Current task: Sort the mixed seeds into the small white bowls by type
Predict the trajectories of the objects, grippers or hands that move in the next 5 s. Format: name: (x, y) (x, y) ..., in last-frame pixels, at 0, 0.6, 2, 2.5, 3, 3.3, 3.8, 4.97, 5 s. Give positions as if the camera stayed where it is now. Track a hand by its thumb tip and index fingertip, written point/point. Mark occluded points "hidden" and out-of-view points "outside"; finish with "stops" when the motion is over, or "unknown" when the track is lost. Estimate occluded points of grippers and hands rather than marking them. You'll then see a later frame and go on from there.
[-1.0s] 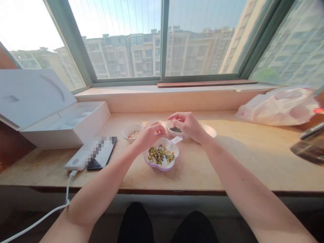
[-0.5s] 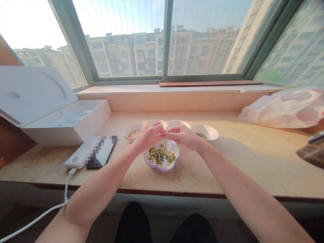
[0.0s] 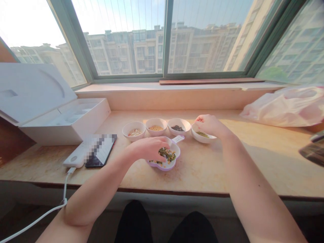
pinch of seeds: hidden (164, 150) (166, 133) (166, 131) (186, 120) (194, 120) (197, 125) hidden hidden
pinch of seeds: hidden hidden hidden hidden hidden hidden (164, 148) (166, 129) (166, 128)
left hand: (164, 161)/(167, 154) (161, 152)/(166, 157) (165, 133)/(165, 134) (158, 146)/(162, 148) (160, 151)/(162, 155) (161, 151)/(166, 156) (162, 150)/(166, 155) (165, 131)/(168, 128) (164, 130)/(167, 127)
right hand: (196, 124)/(195, 126) (200, 131)/(199, 133) (165, 134)/(167, 140) (165, 134)/(165, 134) (186, 120)/(185, 122) (196, 124)/(192, 124) (199, 130)/(198, 129) (166, 129)/(168, 135) (167, 129)/(167, 134)

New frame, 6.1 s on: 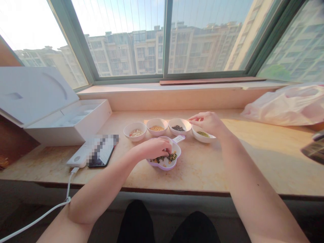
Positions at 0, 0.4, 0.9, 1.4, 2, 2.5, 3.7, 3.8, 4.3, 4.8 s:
pinch of seeds: (190, 121) (193, 120) (199, 125) hidden hidden hidden hidden hidden hidden hidden
pinch of yellow seeds: hidden (168, 150) (164, 136) (156, 125) (158, 125) (158, 126) (159, 127) (158, 127) hidden hidden
pinch of green seeds: hidden hidden hidden hidden hidden (155, 149) (161, 141) (163, 134) (198, 122) (203, 128)
left hand: (167, 154)/(170, 157) (167, 151)/(171, 157) (165, 137)/(164, 139) (155, 125)/(157, 129) (157, 125)/(156, 130) (156, 125)/(156, 129) (157, 126)/(156, 133) (157, 127)/(158, 133) (163, 158)/(169, 152) (164, 151)/(165, 154)
right hand: (190, 122)/(189, 122) (195, 122)/(193, 122) (199, 128)/(198, 128) (158, 149)/(154, 145) (152, 154)/(155, 154) (155, 151)/(154, 153) (159, 142)/(161, 145) (161, 135)/(165, 140) (199, 124)/(199, 125) (205, 130)/(203, 131)

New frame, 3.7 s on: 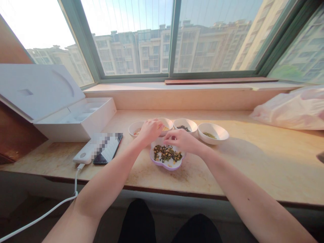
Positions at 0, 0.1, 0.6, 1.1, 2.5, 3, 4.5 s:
pinch of green seeds: (165, 140) (168, 134) (204, 123) (208, 129) hidden hidden hidden
pinch of seeds: hidden hidden hidden (171, 149) (172, 132) (183, 126) hidden
left hand: (162, 126)/(161, 132) (162, 126)/(162, 133) (167, 158)/(173, 153) (168, 151)/(169, 154) (171, 132)/(170, 135) (166, 152)/(166, 154) (169, 138)/(173, 139)
right hand: (163, 142)/(165, 145) (166, 135)/(169, 140) (205, 125)/(205, 126) (211, 131)/(209, 132) (172, 133)/(175, 139) (184, 126)/(182, 128) (177, 132)/(173, 132)

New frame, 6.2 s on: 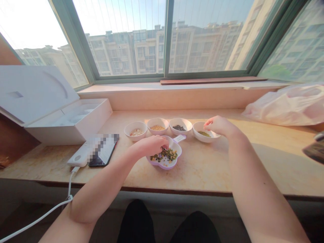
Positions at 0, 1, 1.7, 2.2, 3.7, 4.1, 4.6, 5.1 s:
pinch of seeds: (166, 147) (171, 133) (168, 131) (175, 125) (199, 120) hidden hidden hidden
pinch of seeds: hidden hidden hidden hidden (172, 142) (170, 131) (169, 132) (172, 129)
left hand: (159, 148)/(165, 153) (165, 137)/(177, 134) (161, 133)/(173, 130) (169, 158)/(173, 151) (173, 145)/(173, 147) (170, 133)/(169, 135) (168, 137)/(168, 135) unknown
right hand: (208, 130)/(205, 130) (169, 137)/(171, 140) (167, 133)/(170, 138) (175, 126)/(172, 126) (199, 124)/(196, 123) (170, 129)/(172, 137) (169, 133)/(170, 135) (172, 131)/(172, 132)

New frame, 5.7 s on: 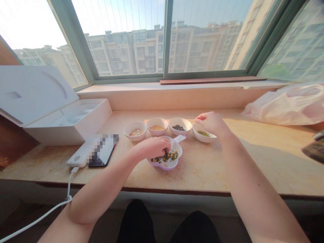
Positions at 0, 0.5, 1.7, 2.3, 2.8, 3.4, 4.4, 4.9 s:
pinch of seeds: (195, 119) (198, 127) hidden hidden hidden hidden hidden hidden
pinch of seeds: hidden (168, 146) (171, 136) (177, 124) (180, 123) (178, 124) (175, 126) hidden
pinch of yellow seeds: hidden hidden hidden hidden hidden (168, 146) (162, 128) (158, 121)
left hand: (162, 151)/(167, 156) (163, 148)/(168, 153) (169, 139)/(169, 139) (160, 151)/(165, 151) (157, 151)/(165, 154) (159, 147)/(169, 152) (158, 131)/(165, 132) (155, 123)/(159, 124)
right hand: (196, 122)/(195, 123) (199, 130)/(197, 130) (167, 140)/(173, 144) (176, 125)/(175, 126) (181, 123)/(179, 126) (179, 125)/(177, 125) (175, 127)/(172, 128) (154, 163)/(149, 153)

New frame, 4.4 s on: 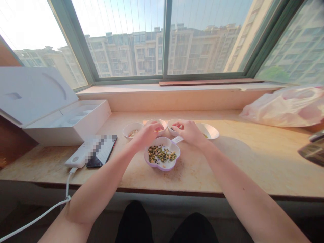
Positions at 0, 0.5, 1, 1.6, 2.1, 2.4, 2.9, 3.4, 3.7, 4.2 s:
pinch of yellow seeds: (160, 129) (157, 122) (157, 125) (156, 127) hidden hidden hidden hidden hidden hidden
pinch of green seeds: hidden hidden hidden (152, 152) (172, 130) (198, 126) (201, 130) (198, 128) (196, 127) hidden
pinch of seeds: hidden hidden hidden hidden hidden hidden hidden (167, 150) (169, 142) (166, 130)
left hand: (157, 132)/(164, 133) (154, 125)/(158, 125) (155, 127)/(159, 129) (154, 128)/(158, 130) (156, 136)/(160, 139) (161, 159)/(168, 155) (161, 153)/(165, 159) (162, 150)/(166, 156) (163, 145)/(170, 147) (164, 134)/(167, 132)
right hand: (173, 128)/(171, 129) (152, 163)/(148, 154) (152, 156)/(152, 156) (153, 153)/(150, 156) (173, 130)/(172, 134) (199, 127)/(202, 133) (203, 134)/(201, 135) (199, 133)/(198, 133) (196, 130)/(196, 130) (169, 131)/(167, 134)

